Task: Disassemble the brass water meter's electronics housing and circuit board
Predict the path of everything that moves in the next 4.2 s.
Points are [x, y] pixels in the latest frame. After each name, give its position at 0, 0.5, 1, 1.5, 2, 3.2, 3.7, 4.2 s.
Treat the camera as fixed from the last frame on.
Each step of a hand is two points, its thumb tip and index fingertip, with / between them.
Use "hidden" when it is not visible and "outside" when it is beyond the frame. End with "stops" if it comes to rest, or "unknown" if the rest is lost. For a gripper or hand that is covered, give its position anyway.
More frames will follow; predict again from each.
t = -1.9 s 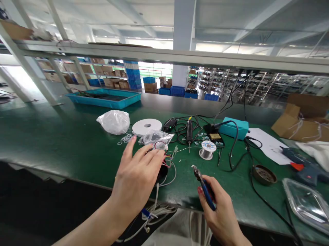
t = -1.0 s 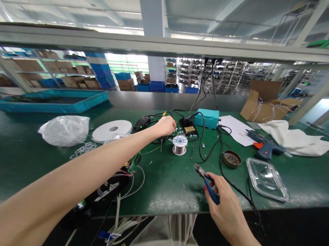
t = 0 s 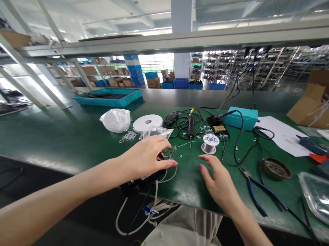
brass water meter with black housing: [143, 179] [145, 171] [163, 176] stops
green circuit board with LCD: [171, 153] [174, 155] [194, 153] [196, 153] [196, 153] [202, 155] stops
spool of solder wire: [210, 143] [210, 143] [210, 143] [207, 145] [204, 161] [204, 167] stops
blue soldering iron: [222, 116] [222, 116] [222, 116] [222, 116] [222, 116] [222, 116] [225, 116] [240, 117]
left hand: [176, 161]/[171, 150] [134, 156]/[138, 155] [184, 146]/[185, 140] [192, 142]/[191, 146] [192, 141]/[192, 145] [196, 156]/[197, 157] [196, 158]/[195, 162] [197, 157]/[196, 162]
right hand: [204, 166]/[201, 157] [178, 157]/[179, 155] [198, 150]/[201, 156] [204, 148]/[204, 137] [197, 152]/[201, 155] [204, 148]/[216, 152] [215, 113]/[218, 111] [251, 113]/[242, 118]

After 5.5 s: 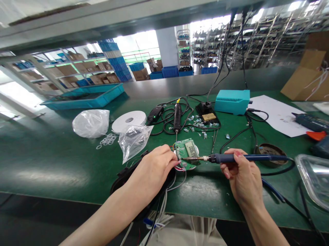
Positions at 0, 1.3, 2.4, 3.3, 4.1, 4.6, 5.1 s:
blue soldering iron: [224, 159] [224, 159] [226, 159] [227, 160] [222, 160] [223, 160] [232, 149]
left hand: [177, 160]/[176, 166] [176, 160]/[176, 166] [175, 161]/[175, 167] [174, 159]/[174, 165] [173, 161]/[174, 166] [170, 159]/[171, 166] [166, 160]/[169, 166]
right hand: [236, 152]/[227, 155] [237, 153]/[229, 156] [238, 153]/[230, 156] [239, 153]/[231, 155] [234, 153]/[227, 156] [234, 154]/[227, 156] [247, 149]/[236, 146]

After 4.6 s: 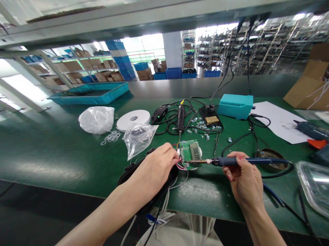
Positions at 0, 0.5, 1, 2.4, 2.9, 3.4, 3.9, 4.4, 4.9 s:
blue soldering iron: [227, 161] [236, 151] [231, 144] [214, 133] [226, 144] [226, 150] [202, 150] [240, 162] [234, 171]
short piece of solder wire: hidden hidden hidden [135, 156] [136, 153] [159, 132] hidden hidden hidden
left hand: [176, 158]/[177, 164] [173, 158]/[176, 164] [159, 167]/[166, 170] [125, 166]/[127, 166] [129, 159]/[130, 163] [150, 136]/[151, 138] [171, 156]/[174, 161] [170, 171]/[174, 174] [179, 169]/[178, 175]
right hand: [238, 156]/[231, 157] [250, 152]/[240, 149] [231, 152]/[231, 140] [215, 141]/[217, 131] [224, 144]/[224, 135] [216, 149]/[211, 141] [190, 153]/[188, 150] [247, 169]/[240, 156] [248, 170]/[234, 167]

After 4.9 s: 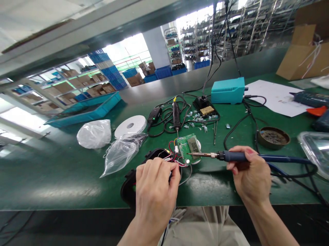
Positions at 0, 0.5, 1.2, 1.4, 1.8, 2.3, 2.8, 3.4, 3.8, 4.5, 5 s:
blue soldering iron: [232, 156] [227, 156] [236, 156] [266, 151] [303, 161] [308, 153] [249, 158] [229, 159] [226, 159] stops
left hand: [176, 166]/[176, 172] [177, 165]/[177, 172] [174, 165]/[176, 170] [177, 166]/[177, 166] [181, 166]/[178, 165] [175, 165]/[176, 167] [174, 166]/[177, 171] stops
right hand: [245, 152]/[232, 152] [237, 151]/[226, 153] [250, 153]/[237, 152] [288, 156]/[270, 149] [291, 150]/[291, 142] [296, 149]/[297, 139] [262, 159]/[248, 153] [239, 157]/[228, 156] [237, 157]/[226, 155] stops

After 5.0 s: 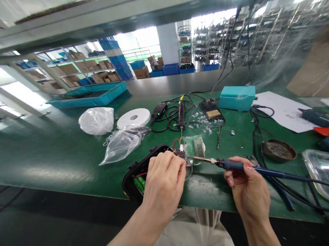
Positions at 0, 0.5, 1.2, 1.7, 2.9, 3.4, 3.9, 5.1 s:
blue soldering iron: [233, 165] [234, 165] [241, 163] [235, 162] [264, 120] [239, 90] [214, 101] [214, 101]
short piece of solder wire: hidden hidden hidden hidden [145, 134] [144, 140] [143, 144] hidden
left hand: [182, 164]/[184, 170] [183, 165]/[184, 171] [180, 163]/[183, 166] [182, 163]/[185, 165] [140, 135]/[141, 135] unknown
right hand: [244, 165]/[232, 161] [246, 164]/[234, 162] [253, 163]/[240, 159] [245, 160]/[234, 159] [277, 115]/[268, 115] [237, 83]/[232, 90] [205, 106]/[205, 106] [186, 205]/[188, 210]

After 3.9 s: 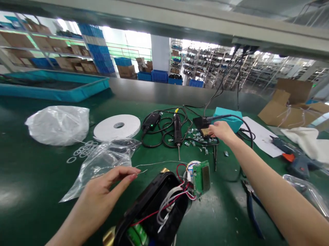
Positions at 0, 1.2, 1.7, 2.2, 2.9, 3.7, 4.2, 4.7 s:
brass water meter with black housing: [153, 213] [153, 236] [154, 235] [162, 217] [149, 228] [139, 216] [148, 206] [148, 206]
green circuit board with LCD: [201, 178] [201, 178] hidden hidden [120, 207] [133, 175] stops
black electric screwdriver: [177, 128] [177, 128] [177, 128] [177, 128] [177, 128] [177, 128] [177, 130] [190, 107]
left hand: [136, 176]/[137, 174] outside/[125, 238] outside unknown
right hand: [207, 127]/[208, 127] outside outside/[186, 230] outside/[173, 234] [153, 225]/[146, 213] [145, 215]/[132, 214] [166, 122]/[169, 122] [176, 92]/[173, 101]

